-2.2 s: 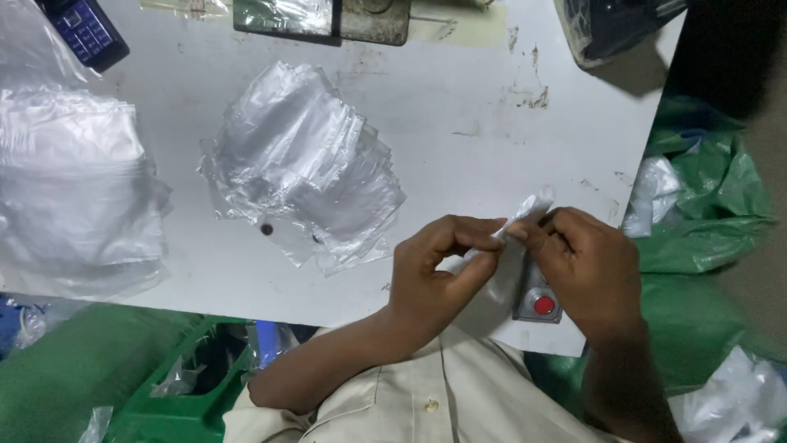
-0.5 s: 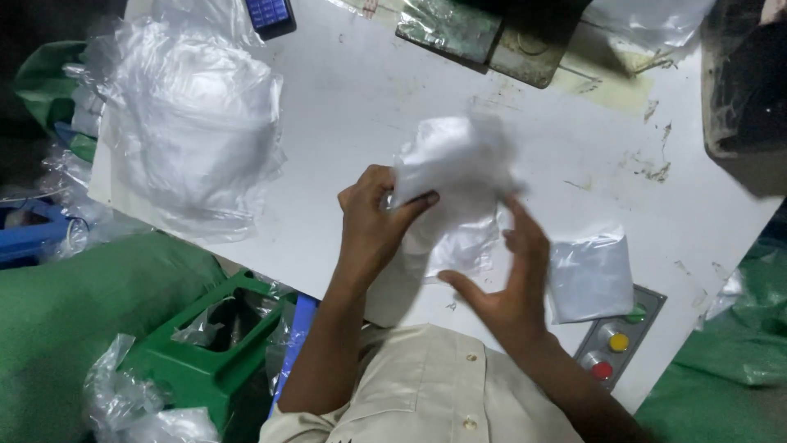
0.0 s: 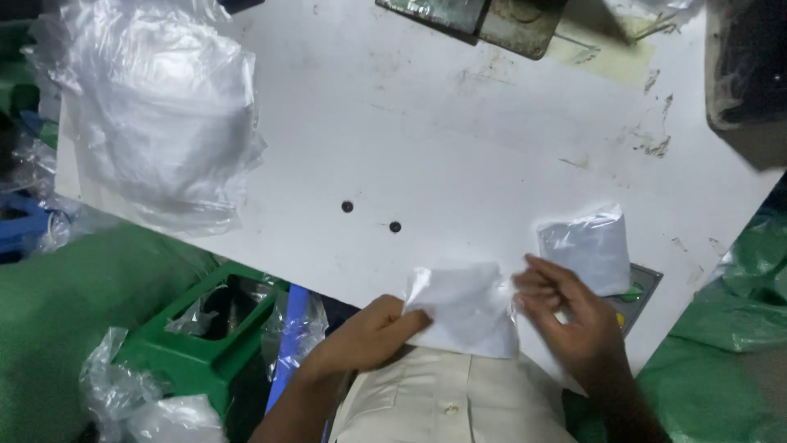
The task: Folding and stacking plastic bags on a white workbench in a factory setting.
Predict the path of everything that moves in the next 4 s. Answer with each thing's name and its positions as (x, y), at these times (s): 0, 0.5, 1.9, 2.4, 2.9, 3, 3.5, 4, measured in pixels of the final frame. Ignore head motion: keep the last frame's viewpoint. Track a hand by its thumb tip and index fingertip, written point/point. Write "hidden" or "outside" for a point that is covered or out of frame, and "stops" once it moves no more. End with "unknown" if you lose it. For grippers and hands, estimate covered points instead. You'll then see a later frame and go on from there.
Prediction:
stack of clear plastic bags: (461, 310) (462, 250) (458, 263) (483, 259) (465, 232) (463, 192) (445, 181) (497, 184)
single clear plastic bag: hidden hidden (371, 204) (413, 194) (467, 185) (468, 183) (440, 173) (498, 184)
left hand: (433, 313)/(390, 334) (451, 275)/(461, 268) (400, 238)/(391, 232) (442, 224)/(437, 224) (443, 204)/(450, 220) (464, 224)/(464, 237) (486, 230)/(483, 219) (523, 273)/(517, 236)
right hand: (519, 303)/(530, 259) (457, 283)/(482, 238) (450, 295)/(455, 245) (476, 272)/(494, 244) (471, 271)/(480, 230) (475, 265)/(465, 231) (476, 258)/(469, 225) (529, 218)/(516, 210)

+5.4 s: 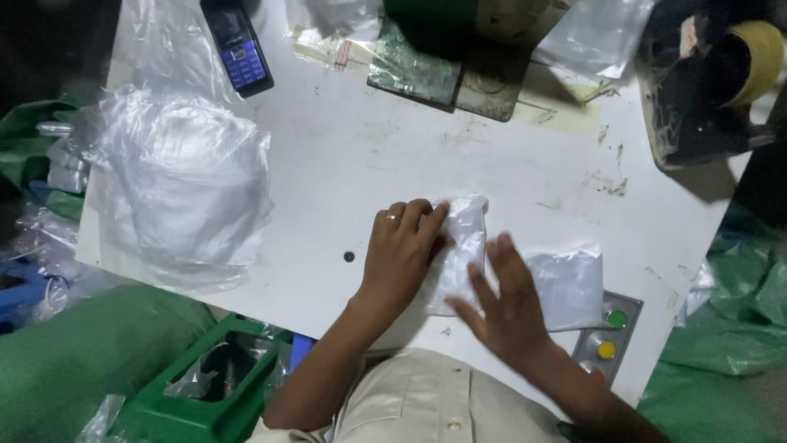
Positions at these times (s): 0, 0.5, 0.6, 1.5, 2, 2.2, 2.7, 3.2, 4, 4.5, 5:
folded packet of plastic bags: (566, 288) (566, 288) (566, 288) (566, 288) (566, 288) (566, 288) (566, 288) (566, 288) (550, 307) outside hidden
stack of clear plastic bags: (455, 252) (455, 313) (445, 289) (441, 320) (444, 304) (443, 251) (464, 249) (503, 259) (571, 285) outside hidden
single clear plastic bag: (455, 252) (455, 313) (445, 289) (441, 320) hidden hidden hidden hidden hidden hidden hidden
left hand: (446, 238)/(444, 207) (449, 301)/(448, 287) (446, 275)/(436, 267) (436, 300)/(428, 295) (435, 302)/(429, 294) (437, 274)/(434, 286) (468, 279)/(464, 284) (507, 291)/(495, 294) (517, 290)/(507, 276) (513, 296)/(513, 282) (459, 218)/(453, 205)
right hand: (448, 297)/(466, 263) (465, 308)/(481, 251) (449, 329)/(454, 291) (458, 307)/(460, 296) (555, 255)/(558, 233) outside (702, 172)/(712, 200) (514, 279)/(516, 294) (568, 292)/(606, 276) (771, 327)/outside (547, 225)/(549, 200)

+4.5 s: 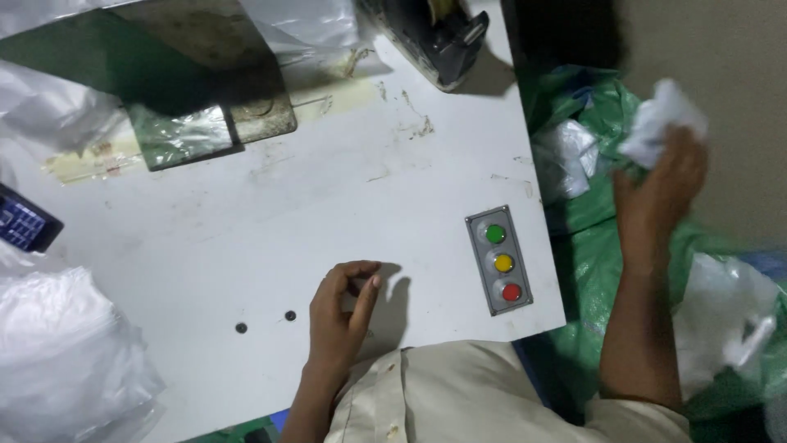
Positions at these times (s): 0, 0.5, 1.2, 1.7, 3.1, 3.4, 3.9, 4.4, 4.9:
stack of clear plastic bags: hidden (312, 8) (312, 8) (307, 11) (413, 217) (354, 207) (419, 379) (395, 355) (372, 313)
stack of clear plastic bags: hidden (49, 88) (49, 88) (22, 52) (244, 253) stops
left hand: (375, 281)/(374, 268) (288, 243)/(277, 234) outside/(2, 149) (40, 29)/(50, 89) (395, 242)/(381, 246) (344, 268)/(341, 270) (368, 413)/(389, 384) (361, 359)/(371, 412) (343, 343)/(348, 326)
right hand: (615, 173)/(674, 127) (357, 208)/(356, 182) outside outside (452, 211)/(433, 156) (435, 217)/(437, 206) (439, 319)/(419, 318) (413, 423)/(386, 351) (374, 343)/(385, 269)

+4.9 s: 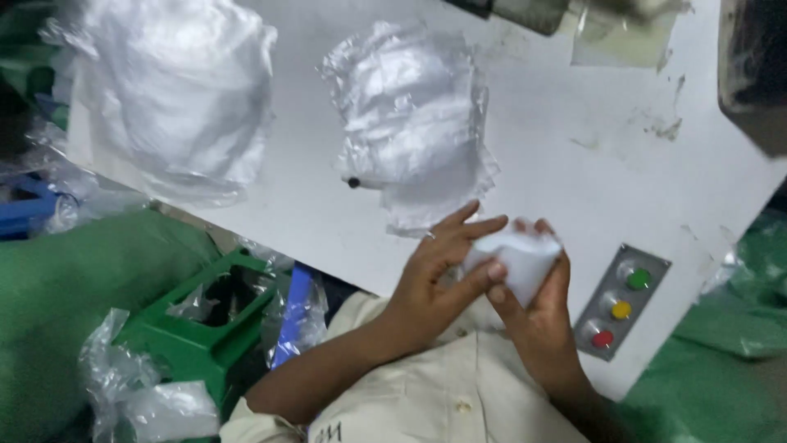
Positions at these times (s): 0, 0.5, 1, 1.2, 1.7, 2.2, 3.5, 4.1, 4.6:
stack of clear plastic bags: (516, 261) (515, 261) (487, 259) (484, 239) (516, 236) (511, 222) (531, 284) (512, 276) (511, 287)
single clear plastic bag: hidden (232, 150) (341, 190) (434, 222) (467, 181) (509, 216) (538, 281) (518, 272) (518, 283)
left hand: (500, 270)/(506, 258) (227, 148)/(222, 153) (359, 183)/(345, 187) (411, 173)/(421, 201) (521, 225)/(500, 226) (625, 308)/(609, 289) (552, 296)/(542, 251) (518, 257)/(513, 240) (515, 260)/(506, 251)
right hand: (497, 288)/(540, 230) (517, 262)/(511, 230) (480, 266)/(496, 224) (476, 239)/(482, 212) (504, 253)/(523, 199) (559, 285)/(544, 245) (521, 295)/(593, 233) (518, 280)/(541, 245) (528, 267)/(537, 256)

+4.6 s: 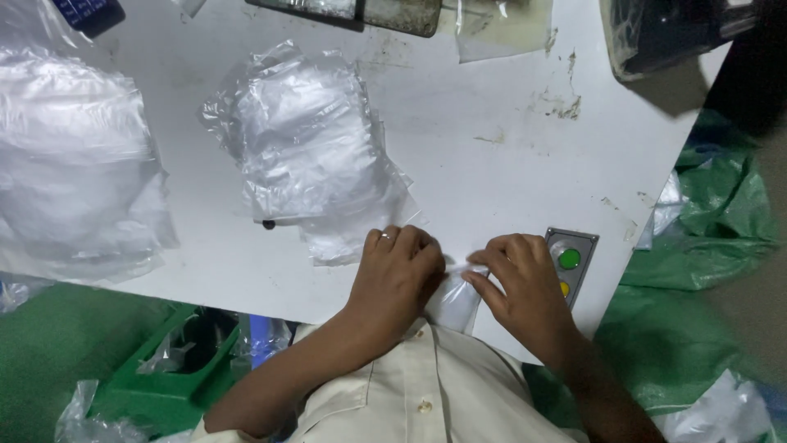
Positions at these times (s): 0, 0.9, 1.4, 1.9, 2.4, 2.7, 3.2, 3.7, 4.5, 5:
stack of clear plastic bags: (455, 295) (480, 200) (488, 199) (526, 243) (522, 225) stops
stack of clear plastic bags: (310, 148) (310, 148) (310, 148) (310, 148) (310, 148) (334, 159) (393, 315) (359, 277) (422, 255) (389, 240)
single clear plastic bag: hidden hidden hidden hidden hidden hidden hidden hidden (149, 202) (321, 246)
left hand: (447, 274)/(437, 267) (481, 238)/(478, 250) (498, 240)/(492, 247) (428, 265)/(413, 245) (242, 169)/(199, 153) (308, 182)/(290, 171) (352, 326)/(310, 363) (319, 298)/(322, 292) (184, 231)/(179, 228) (273, 207)/(293, 235)
right hand: (464, 275)/(471, 262) (742, 59)/(752, 90) (526, 245)/(515, 254) (537, 247)/(550, 232) (369, 182)/(394, 129) (361, 219)/(404, 129) (431, 332)/(445, 249) (348, 345)/(387, 241) (395, 270)/(407, 235) (366, 255)/(371, 240)

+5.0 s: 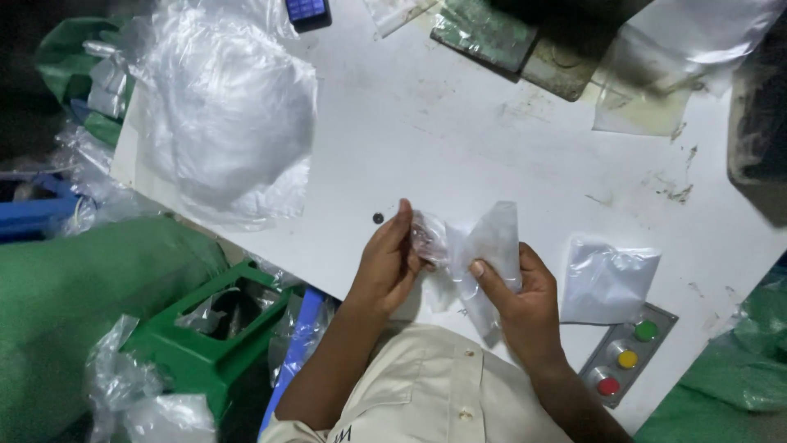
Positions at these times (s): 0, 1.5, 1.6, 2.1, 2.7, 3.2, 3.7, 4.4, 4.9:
stack of clear plastic bags: (488, 258) (492, 222) (494, 222) (497, 230) (478, 287) (475, 310) (494, 301) (505, 246) (565, 275)
single clear plastic bag: (433, 246) (501, 216) (499, 213) (499, 229) (481, 286) (477, 309) hidden hidden hidden
left hand: (404, 201)/(411, 230) (500, 262)/(497, 211) (503, 254)/(485, 225) (489, 219)/(482, 181) (467, 264)/(479, 250) (478, 291)/(471, 278) (481, 298)/(477, 280) (509, 292)/(511, 292) (556, 293)/(565, 242)
right hand: (475, 264)/(479, 253) (497, 239)/(523, 224) (507, 237)/(511, 222) (460, 307)/(481, 270) (474, 307)/(512, 271) (494, 301)/(500, 289) (642, 252)/(665, 228) (773, 208)/(781, 227) (573, 277)/(571, 287)

